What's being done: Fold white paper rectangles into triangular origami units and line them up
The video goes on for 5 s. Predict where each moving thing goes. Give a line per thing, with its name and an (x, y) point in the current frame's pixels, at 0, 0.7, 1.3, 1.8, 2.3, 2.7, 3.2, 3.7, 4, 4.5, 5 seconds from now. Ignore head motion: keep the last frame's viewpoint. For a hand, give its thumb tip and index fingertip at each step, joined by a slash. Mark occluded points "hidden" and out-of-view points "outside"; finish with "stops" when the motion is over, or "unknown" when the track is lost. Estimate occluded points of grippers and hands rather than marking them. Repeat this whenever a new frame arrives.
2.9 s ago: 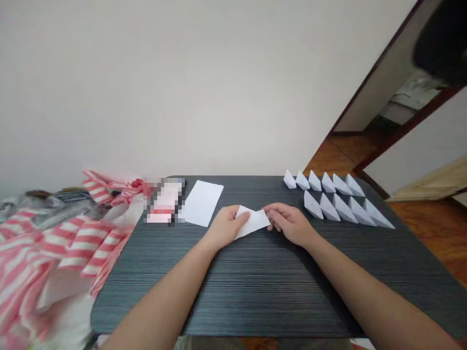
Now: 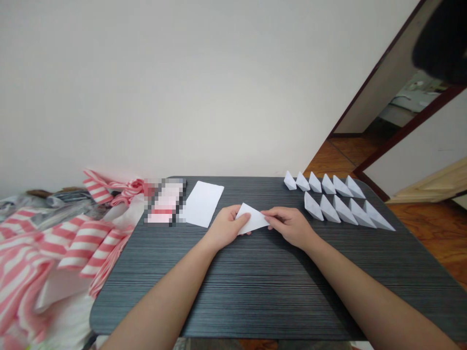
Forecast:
folded white paper triangle: (250, 220) (250, 217) (251, 218) (252, 215) (253, 214) (254, 214) (255, 212) (256, 210) (257, 212) (254, 213) (254, 216)
left hand: (252, 214)/(254, 219) (250, 212)/(252, 216) (251, 214)/(255, 216) (250, 213)/(252, 210) (250, 214)/(254, 214) (251, 215)/(256, 215) (252, 215)/(258, 213) (255, 217)/(256, 212) (254, 220)/(258, 221) (254, 220)/(259, 223) (256, 224)/(260, 229)
right hand: (268, 219)/(260, 216) (271, 218)/(259, 208) (267, 222)/(259, 220) (269, 217)/(262, 217) (269, 217)/(265, 221) (269, 215)/(268, 219) (270, 213)/(272, 218) (272, 212)/(273, 217) (270, 212)/(269, 210) (267, 215)/(263, 212) (265, 216)/(267, 226)

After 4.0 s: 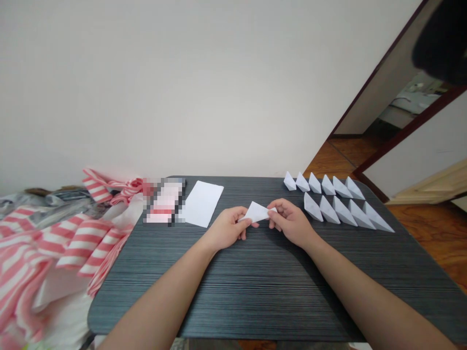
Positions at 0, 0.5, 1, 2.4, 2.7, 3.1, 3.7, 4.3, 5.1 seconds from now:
left hand: (253, 220)/(257, 221) (253, 220)/(258, 223) (256, 224)/(260, 230) (255, 223)/(256, 231) (254, 221)/(255, 230) (253, 220)/(254, 229) (255, 221)/(255, 228) (249, 211)/(249, 216) (248, 211)/(249, 216)
right hand: (270, 213)/(268, 210) (267, 216)/(263, 212) (264, 217)/(266, 226) (261, 223)/(263, 231) (263, 219)/(266, 230) (265, 216)/(266, 227) (264, 217)/(268, 227) (270, 210)/(274, 221) (271, 209)/(273, 220)

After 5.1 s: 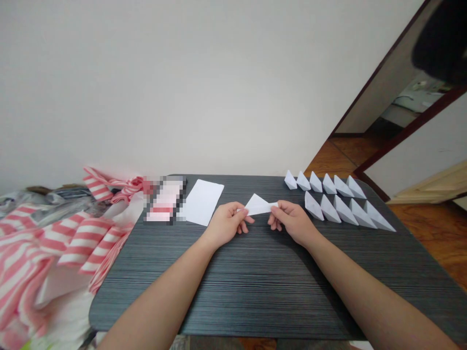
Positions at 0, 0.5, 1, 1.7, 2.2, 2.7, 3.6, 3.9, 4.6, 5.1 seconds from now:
folded white paper triangle: (258, 205) (254, 213) (252, 212) (252, 212) (252, 219) stops
left hand: (249, 210)/(249, 215) (254, 216)/(256, 214) (251, 213)/(251, 211) (251, 214)/(250, 212) (257, 225)/(260, 225) (257, 221)/(258, 224) (253, 216)/(256, 221) stops
right hand: (272, 208)/(273, 219) (267, 215)/(270, 226) (268, 215)/(269, 210) (268, 217)/(266, 213) (265, 218)/(263, 220) (265, 216)/(267, 212) (265, 217)/(257, 216) (265, 217)/(260, 223) (265, 217)/(263, 219) (266, 217)/(264, 223)

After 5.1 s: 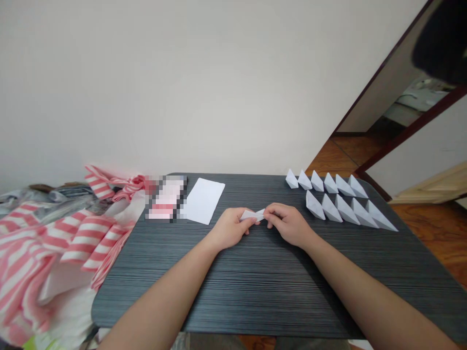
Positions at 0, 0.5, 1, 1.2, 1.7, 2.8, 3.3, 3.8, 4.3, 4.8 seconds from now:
folded white paper triangle: (252, 215) (253, 215) (252, 214) (252, 214) (251, 226) (252, 226) (252, 225) (250, 217) (257, 238) (264, 218)
left hand: (255, 218)/(259, 223) (256, 219)/(260, 217) (256, 217)/(258, 213) (254, 217)/(257, 214) (258, 220)/(260, 226) (257, 220)/(259, 227) (257, 219)/(258, 225) (241, 198)/(256, 211) (258, 224)/(267, 223) (255, 217)/(254, 224)
right hand: (267, 215)/(266, 222) (268, 215)/(266, 221) (268, 214)/(264, 204) (266, 217)/(264, 218) (265, 221)/(261, 224) (264, 221)/(262, 227) (263, 221)/(264, 228) (270, 212)/(270, 220) (266, 218)/(266, 223) (277, 204)/(265, 213)

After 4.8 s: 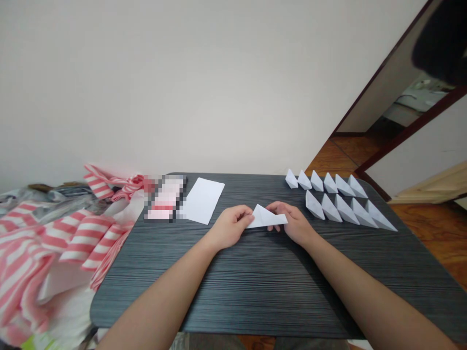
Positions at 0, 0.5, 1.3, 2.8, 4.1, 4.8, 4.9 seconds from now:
left hand: (254, 217)/(254, 224) (259, 224)/(260, 226) (257, 220)/(259, 222) (256, 220)/(258, 223) (256, 220)/(259, 223) (253, 212)/(256, 214) (247, 203)/(253, 207)
right hand: (276, 204)/(265, 213) (266, 216)/(263, 217) (266, 215)/(265, 219) (266, 216)/(264, 221) (265, 217)/(264, 220) (267, 214)/(264, 213) (267, 212)/(265, 212)

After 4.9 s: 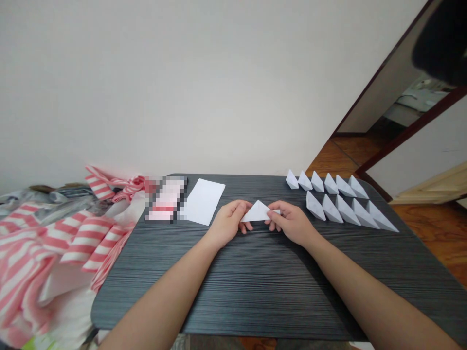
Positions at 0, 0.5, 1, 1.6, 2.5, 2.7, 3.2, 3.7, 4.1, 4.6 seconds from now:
left hand: (247, 204)/(253, 208) (252, 210)/(256, 217) (254, 214)/(257, 219) (254, 214)/(256, 217) (254, 214)/(257, 216) (256, 217)/(258, 220) (254, 215)/(257, 215) (258, 220)/(260, 219) (258, 218)/(260, 223) (257, 218)/(260, 224)
right hand: (268, 213)/(266, 213) (270, 210)/(268, 207) (268, 214)/(264, 211) (267, 216)/(263, 210) (269, 217)/(260, 213) (268, 216)/(262, 214) (269, 218)/(267, 213) (269, 216)/(267, 219) (267, 216)/(264, 217) (266, 216)/(266, 224)

